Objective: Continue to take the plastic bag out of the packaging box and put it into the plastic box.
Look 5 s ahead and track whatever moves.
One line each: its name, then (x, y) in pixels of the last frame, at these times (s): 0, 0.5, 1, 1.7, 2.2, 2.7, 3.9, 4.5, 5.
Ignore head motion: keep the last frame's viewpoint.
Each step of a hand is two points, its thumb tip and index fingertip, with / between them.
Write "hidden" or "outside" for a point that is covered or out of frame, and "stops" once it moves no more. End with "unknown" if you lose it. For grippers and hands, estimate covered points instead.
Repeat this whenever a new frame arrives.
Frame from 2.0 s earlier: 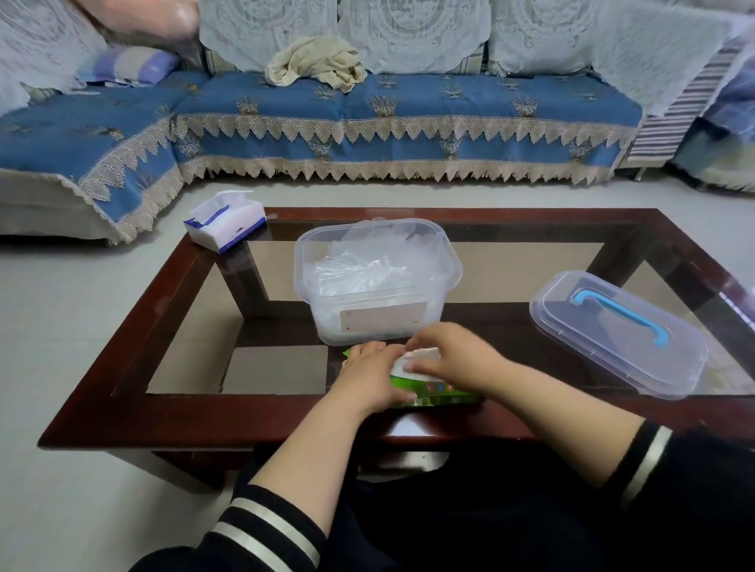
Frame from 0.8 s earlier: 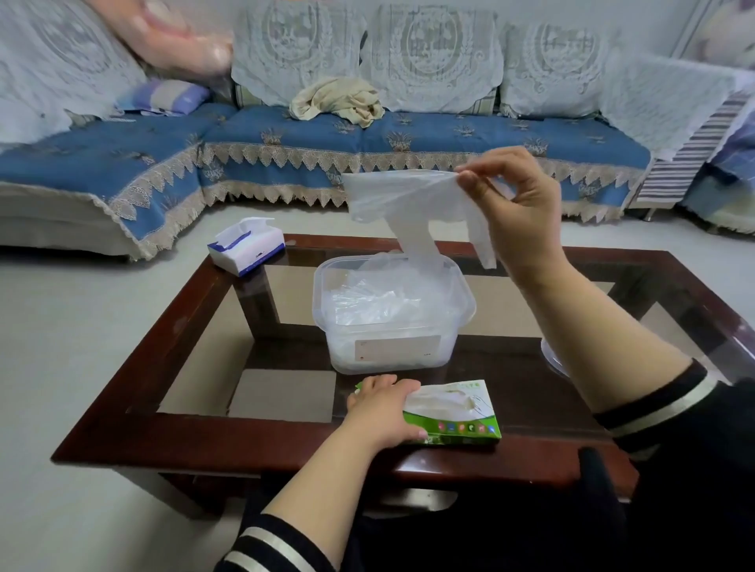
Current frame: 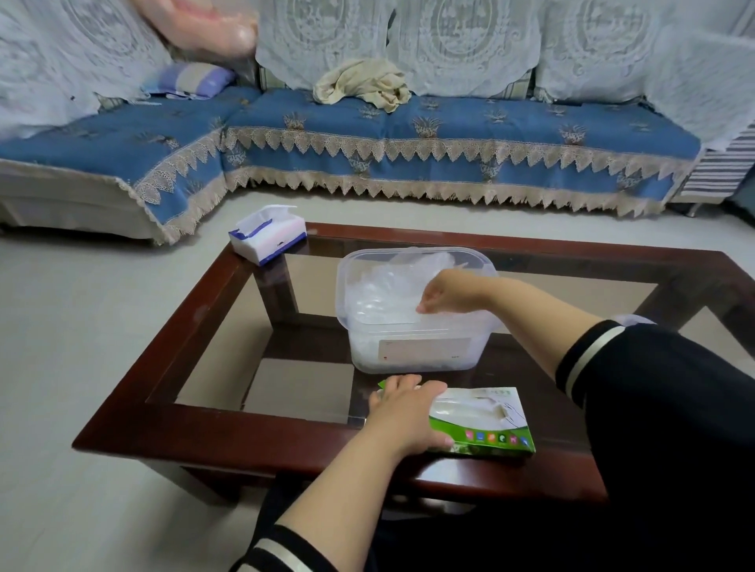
clear plastic glove: (403, 283) (422, 279) (431, 282) (431, 282) hidden hidden hidden hidden hidden
clear plastic glove: hidden hidden hidden (452, 408) (466, 323) (453, 251) (455, 222) (404, 279) (407, 275)
clear plastic glove: hidden hidden hidden hidden hidden hidden (374, 341) (380, 369) (385, 360)
left hand: (452, 437)/(444, 378) (452, 437)/(444, 376) (453, 438)/(446, 379) (453, 437)/(447, 386) (450, 446)/(444, 390) (450, 443)/(442, 384) (403, 340)/(405, 324) (414, 352)/(416, 332) (409, 344)/(418, 325)
right hand: (419, 306)/(421, 305) (466, 276)/(459, 278) (459, 375)/(466, 383) (448, 389)/(453, 392) (504, 289)/(504, 290) (479, 204)/(477, 199) (473, 176)/(470, 170) (395, 296)/(400, 295) (413, 269)/(413, 276)

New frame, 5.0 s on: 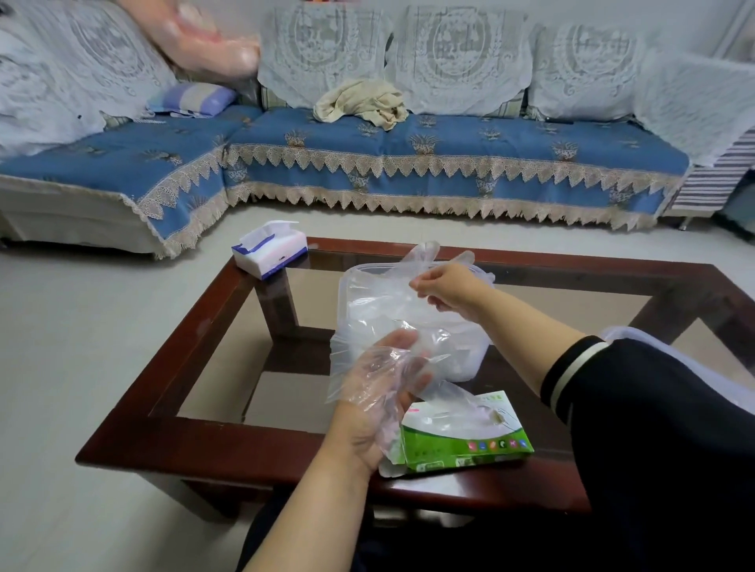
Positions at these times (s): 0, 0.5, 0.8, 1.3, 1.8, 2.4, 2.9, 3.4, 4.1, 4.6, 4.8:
clear plastic glove: (387, 372) (422, 258) (413, 256) (420, 264) (416, 310) (424, 309) (424, 309) (424, 309) hidden hidden hidden
clear plastic glove: hidden hidden hidden hidden hidden hidden hidden (447, 423) (447, 253) (399, 301) (402, 305)
left hand: (410, 356)/(418, 338) (423, 241)/(428, 232) (426, 262)/(425, 245) (413, 298)/(405, 271) (392, 329)/(398, 301) (383, 326)/(384, 304) (442, 443)/(426, 403) (443, 450)/(439, 398) (440, 455)/(433, 396) (386, 289)/(359, 284) (415, 312)/(406, 302)
right hand: (413, 283)/(413, 290) (481, 217)/(414, 266) (441, 272)/(429, 254) (432, 289)/(429, 272) (430, 326)/(433, 305) (494, 270)/(482, 267) (439, 428)/(434, 414) (444, 402)/(443, 403) (474, 209)/(474, 198) (425, 287)/(424, 282) (434, 283)/(430, 281)

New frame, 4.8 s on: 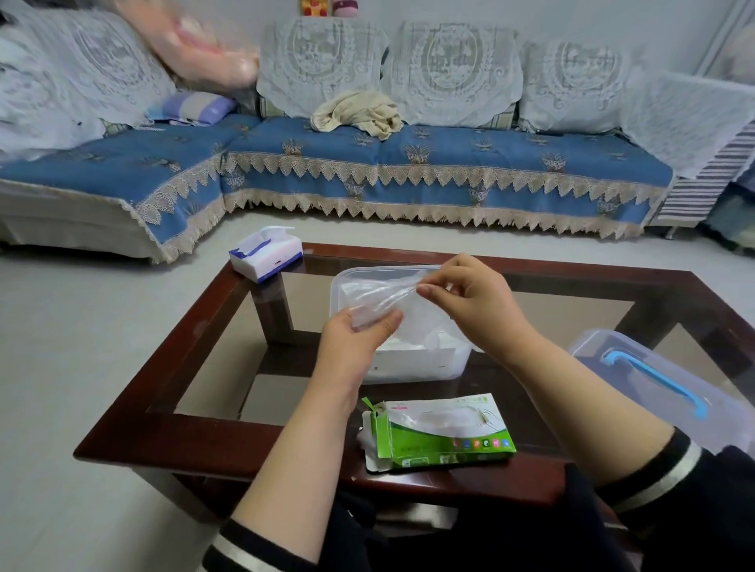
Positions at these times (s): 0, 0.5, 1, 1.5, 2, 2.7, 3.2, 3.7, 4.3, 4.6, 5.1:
green and white glove packaging box: (440, 432) (440, 432) (440, 432) (440, 432) (440, 432) (440, 432) (440, 432) (438, 445) (437, 447) (448, 435) (444, 434)
clear plastic glove: (389, 304) (432, 249) (396, 303) (408, 307) hidden hidden hidden hidden hidden hidden hidden
clear plastic glove: hidden (388, 330) (314, 341) (356, 333) (385, 277) (404, 305) (408, 307) (408, 307) (408, 307) hidden hidden
clear plastic glove: hidden hidden hidden hidden hidden hidden hidden hidden (443, 425) (452, 350) (405, 301)
left hand: (402, 310)/(394, 302) (367, 322)/(367, 329) (303, 332)/(310, 324) (337, 320)/(347, 320) (361, 270)/(338, 240) (388, 304)/(393, 285) (376, 314)/(364, 292) (432, 430)/(423, 395) (429, 447)/(430, 410) (429, 448)/(424, 400) (425, 445)/(424, 395)
right hand: (419, 284)/(416, 282) (452, 197)/(453, 195) (381, 306)/(385, 305) (395, 267)/(392, 282) (429, 282)/(419, 247) (417, 305)/(413, 281) (446, 281)/(447, 258) (421, 421)/(421, 409) (435, 388)/(438, 395) (470, 302)/(471, 304) (413, 261)/(417, 262)

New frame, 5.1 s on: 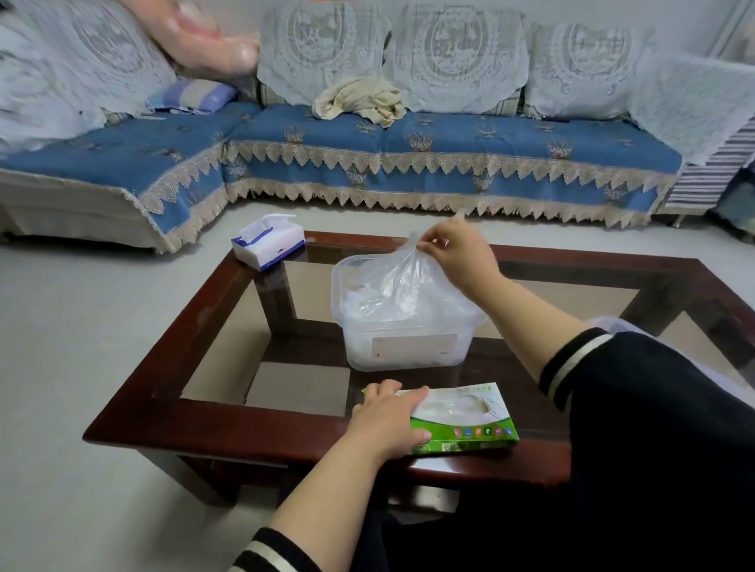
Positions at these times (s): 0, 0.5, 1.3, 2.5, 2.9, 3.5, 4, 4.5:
clear plastic glove: hidden hidden hidden (399, 237) (389, 289) (420, 281) stops
right hand: (415, 247)/(420, 248) (408, 275)/(409, 278) (428, 411)/(430, 399) (399, 237)/(405, 236) (385, 298)/(384, 291) (502, 247)/(489, 244) (428, 410)/(426, 393) (440, 378)/(441, 382)

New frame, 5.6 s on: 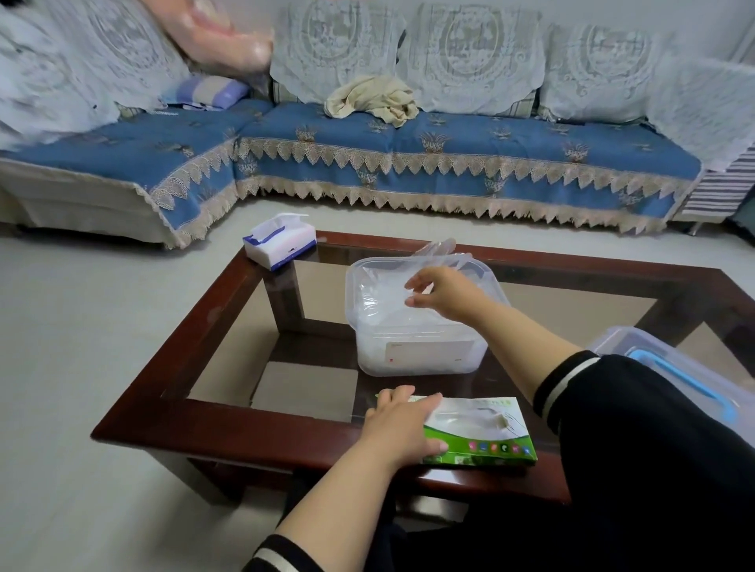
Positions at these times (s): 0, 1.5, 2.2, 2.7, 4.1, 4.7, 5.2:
clear plastic glove: hidden (455, 259) (415, 297) (440, 294) (437, 291) hidden hidden
clear plastic glove: hidden hidden hidden hidden (452, 417) (472, 337) (408, 293)
right hand: (406, 299)/(406, 287) (483, 203)/(486, 200) (420, 275)/(422, 278) (468, 249)/(463, 245) (452, 417)/(452, 411) (493, 301)/(495, 303) (406, 257)/(410, 256)

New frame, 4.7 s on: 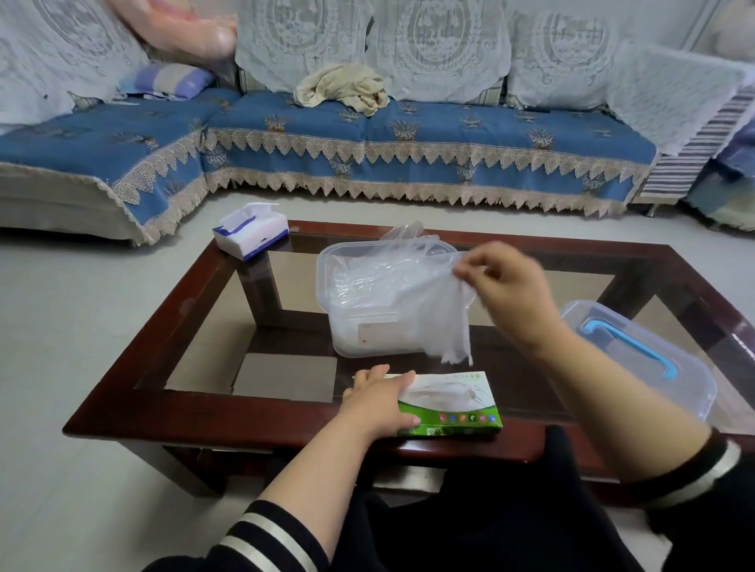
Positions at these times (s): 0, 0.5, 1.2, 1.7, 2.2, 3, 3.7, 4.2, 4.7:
clear plastic glove: (434, 309) (375, 273) (398, 272) (398, 272) (398, 272) (398, 272) hidden hidden hidden
clear plastic glove: hidden hidden hidden hidden (431, 377) (428, 369) (424, 290) (452, 129) (385, 267)
clear plastic glove: hidden hidden hidden hidden hidden hidden (388, 347) (403, 373) (351, 335)
left hand: (417, 418)/(412, 369) (416, 415)/(412, 365) (416, 415)/(411, 365) (419, 415)/(414, 366) (415, 410)/(410, 360) (413, 414)/(409, 370) (355, 321)/(363, 331) (407, 378)/(406, 347) (325, 313)/(328, 310)
right hand: (452, 275)/(454, 276) (372, 238)/(377, 238) (429, 212)/(426, 208) (421, 389)/(423, 383) (430, 346)/(433, 350) (425, 340)/(428, 346) (449, 275)/(432, 285) (482, 106)/(468, 108) (371, 287)/(362, 274)

